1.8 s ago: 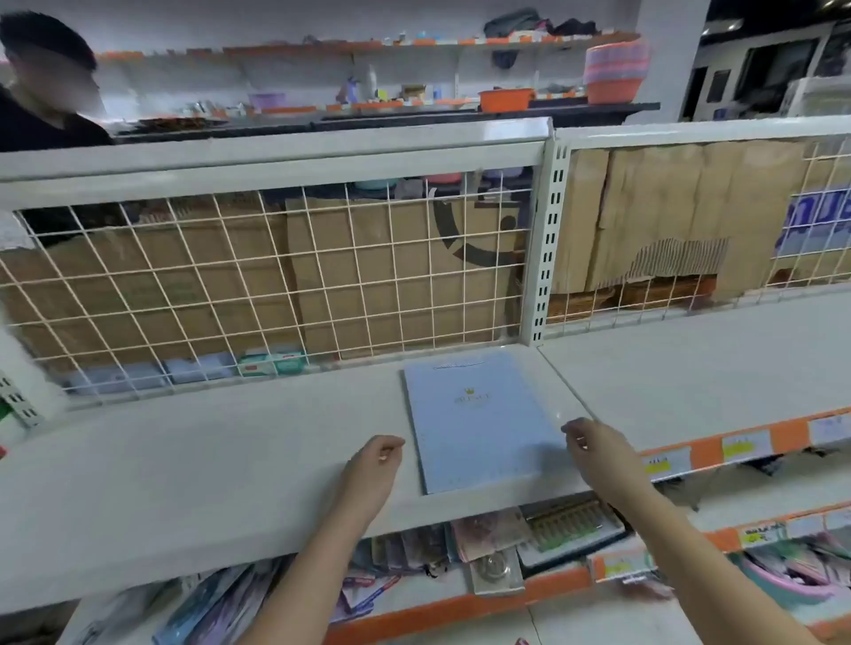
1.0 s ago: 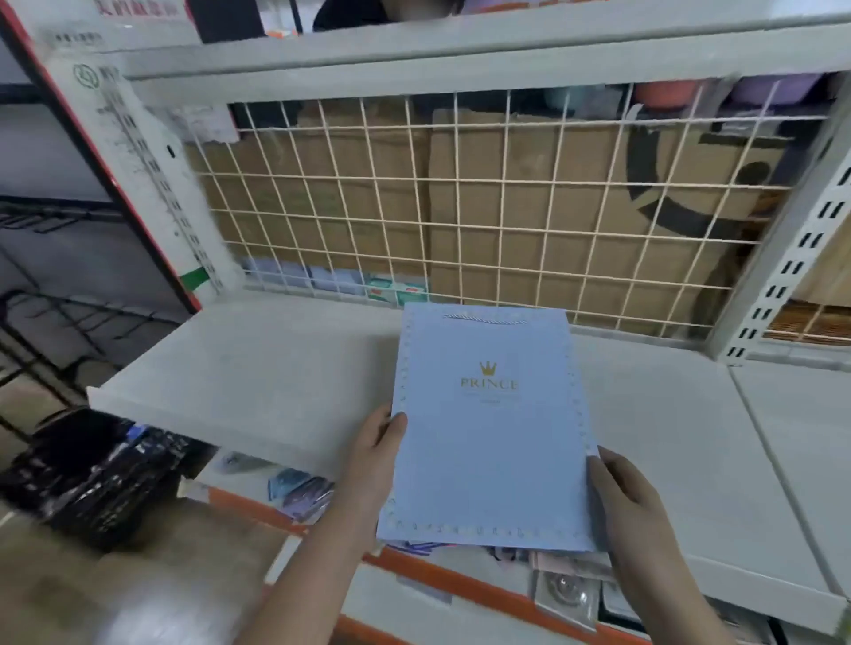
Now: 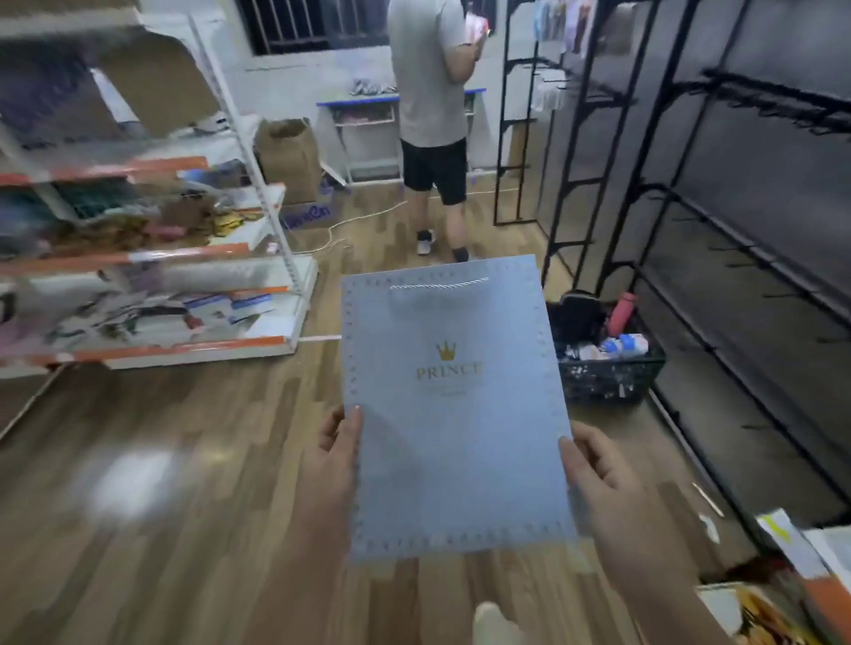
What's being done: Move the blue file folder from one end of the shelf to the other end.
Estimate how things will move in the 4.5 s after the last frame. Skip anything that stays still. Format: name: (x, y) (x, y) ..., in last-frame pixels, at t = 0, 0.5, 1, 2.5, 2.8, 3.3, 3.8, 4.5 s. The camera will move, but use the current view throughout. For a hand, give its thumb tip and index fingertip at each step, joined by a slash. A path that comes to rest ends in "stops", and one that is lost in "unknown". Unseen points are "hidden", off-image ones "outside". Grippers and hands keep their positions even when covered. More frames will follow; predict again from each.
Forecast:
light blue PRINCE paper bag: (455, 406) (176, 280) outside outside outside (9, 154) (13, 163) (11, 163)
left hand: (361, 405)/(375, 409) (110, 310)/(121, 311) outside outside outside outside outside/(1, 164) outside
right hand: (558, 441)/(539, 430) (255, 279)/(243, 279) (60, 258)/(45, 258) outside outside (27, 158)/(37, 158) (32, 164)/(39, 163) (18, 151)/(29, 150)

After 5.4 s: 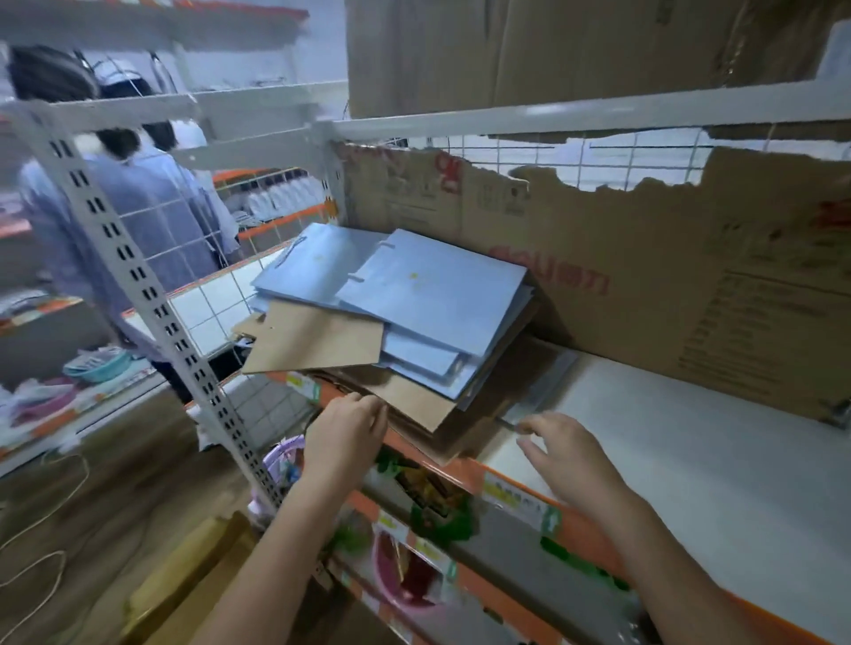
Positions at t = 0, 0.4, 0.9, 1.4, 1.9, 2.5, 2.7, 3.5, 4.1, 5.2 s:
light blue PRINCE paper bag: (433, 289) (433, 289) (440, 310) (446, 323) (452, 302) (487, 320) (552, 349) outside outside outside
light blue PRINCE paper bag: (316, 266) (316, 266) (316, 266) (334, 255) (335, 259) (347, 263) (386, 293) (809, 546) outside outside
left hand: (384, 402)/(380, 411) (321, 330)/(326, 328) (318, 284)/(323, 286) (334, 281)/(325, 279) (309, 278)/(304, 277) (304, 289)/(306, 280) (324, 305)/(330, 297) (681, 495)/(703, 494) outside outside
right hand: (518, 428)/(513, 418) (493, 303)/(502, 285) (470, 300)/(506, 276) (487, 312)/(522, 298) (495, 292)/(525, 317) (526, 352)/(561, 372) (621, 412)/(595, 408) unknown

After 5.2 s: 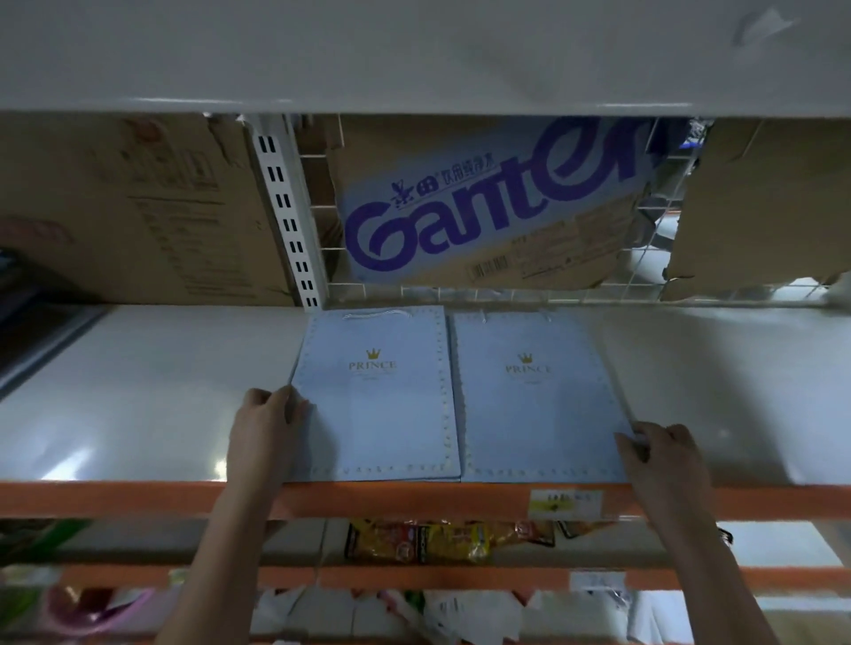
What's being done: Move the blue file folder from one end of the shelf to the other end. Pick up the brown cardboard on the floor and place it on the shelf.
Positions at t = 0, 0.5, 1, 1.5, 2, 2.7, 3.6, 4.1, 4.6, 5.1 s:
light blue PRINCE paper bag: (376, 394) (345, 400) stops
left hand: (302, 400)/(291, 399) (239, 426)/(236, 410) outside outside outside outside outside outside outside outside
right hand: (623, 437)/(636, 431) (553, 405)/(556, 390) (17, 635)/(19, 618) outside outside outside outside outside outside outside

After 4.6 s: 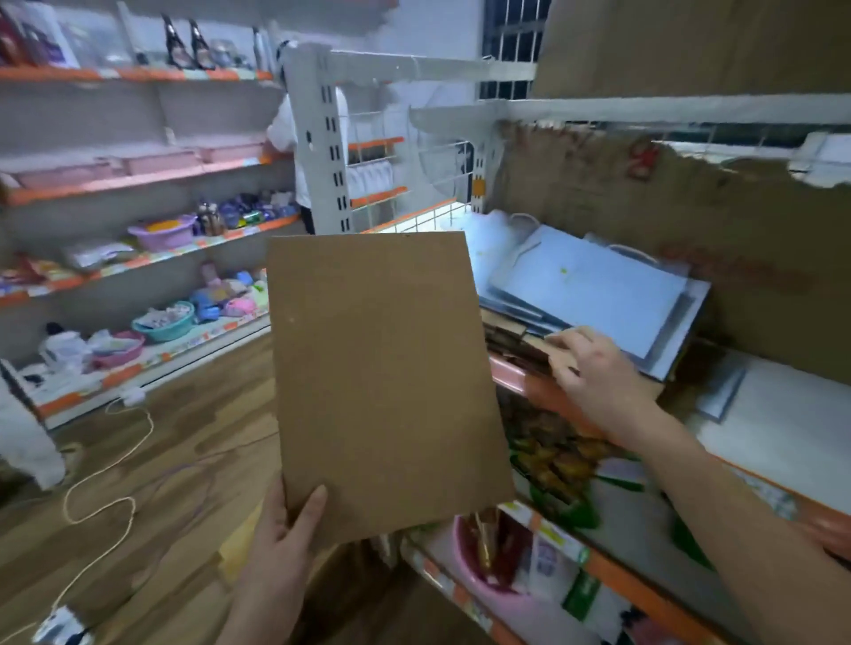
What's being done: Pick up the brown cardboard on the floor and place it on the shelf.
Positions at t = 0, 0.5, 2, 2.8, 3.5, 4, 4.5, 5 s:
brown cardboard sheet: (386, 379) (433, 326) (650, 390) outside (836, 473) (804, 443) stops
light blue PRINCE paper bag: (592, 286) (587, 294) outside outside outside outside outside outside
left hand: (320, 482)/(300, 448) (397, 364)/(379, 343) (548, 385)/(556, 356) (816, 467)/(810, 455) (801, 469)/(755, 449) outside outside outside
right hand: (554, 355)/(547, 335) (615, 307)/(651, 272) outside outside outside outside outside outside

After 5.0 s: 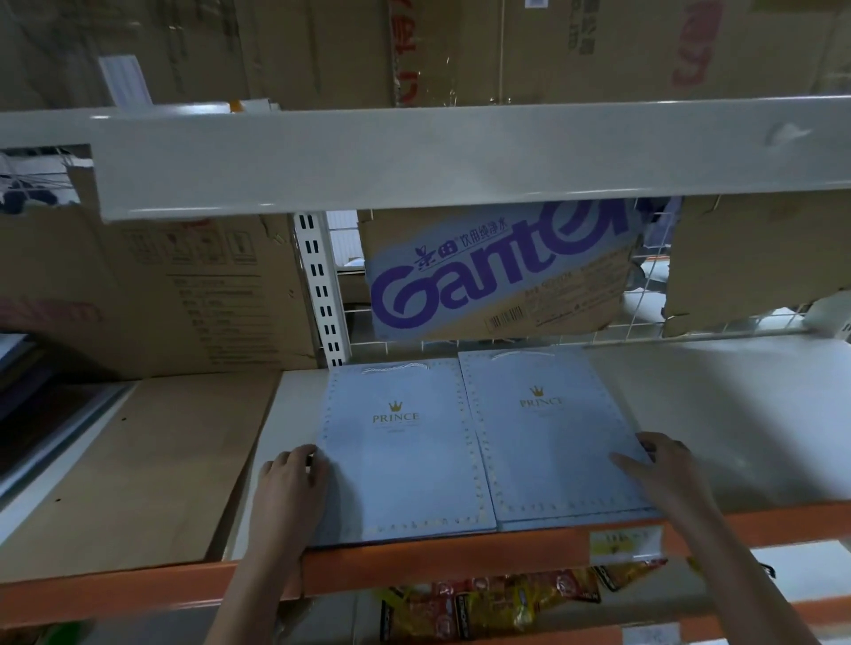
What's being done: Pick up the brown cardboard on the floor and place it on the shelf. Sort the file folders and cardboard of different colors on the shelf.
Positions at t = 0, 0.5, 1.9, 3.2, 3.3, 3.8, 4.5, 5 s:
light blue PRINCE paper bag: (553, 434) (514, 432) hidden hidden hidden (513, 427) stops
light blue PRINCE paper bag: outside outside outside outside outside outside (269, 487) (361, 446)
translucent white bag with rope handles: outside outside outside outside outside outside outside (578, 481)
left hand: (318, 458)/(317, 449) (275, 455)/(273, 454) outside outside outside outside (174, 456)/(203, 453) (290, 422)/(287, 412)
right hand: (607, 454)/(630, 441) (570, 453)/(589, 439) outside outside outside (6, 624)/(12, 577) outside (667, 494)/(680, 468)

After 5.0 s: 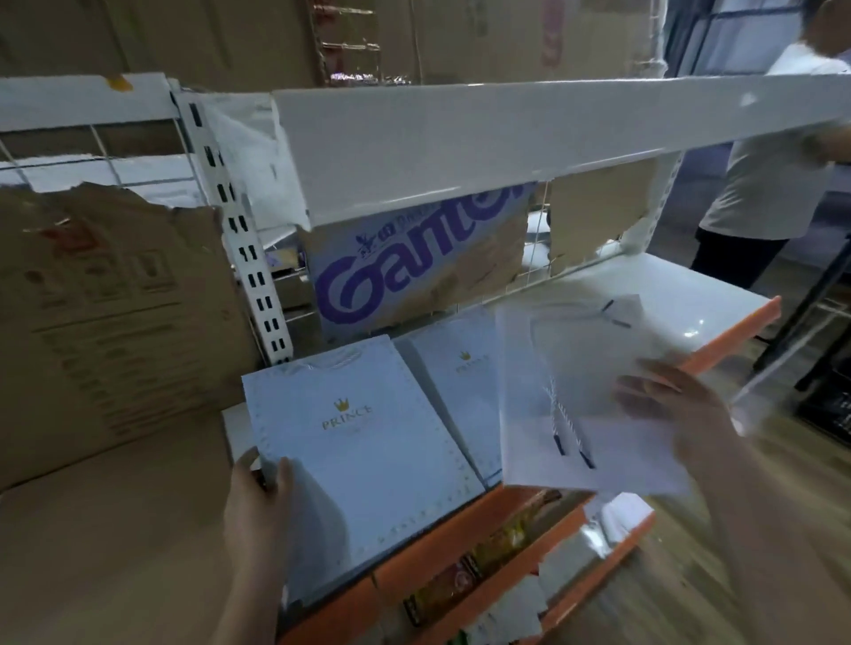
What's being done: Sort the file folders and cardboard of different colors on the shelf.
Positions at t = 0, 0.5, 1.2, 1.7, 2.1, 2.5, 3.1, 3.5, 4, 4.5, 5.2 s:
light blue PRINCE paper bag: (359, 452) (364, 449) hidden hidden (342, 445) (342, 445) (342, 445) (342, 445) (342, 445) hidden hidden
translucent white bag with rope handles: (585, 396) (598, 338) (717, 285) (681, 286) (681, 295) (676, 301) (676, 301) hidden hidden hidden hidden
left hand: (280, 458)/(262, 450) (348, 434)/(327, 420) (603, 331)/(601, 321) (604, 321)/(601, 316) (622, 333)/(617, 329) (643, 320)/(630, 321) (622, 368)/(595, 369) outside outside unknown
right hand: (633, 383)/(637, 361) (627, 327)/(618, 309) (729, 278)/(719, 268) (686, 278)/(676, 270) (685, 285)/(672, 278) (684, 293)/(676, 290) (646, 345)/(632, 332) (544, 487)/(508, 478) outside outside outside

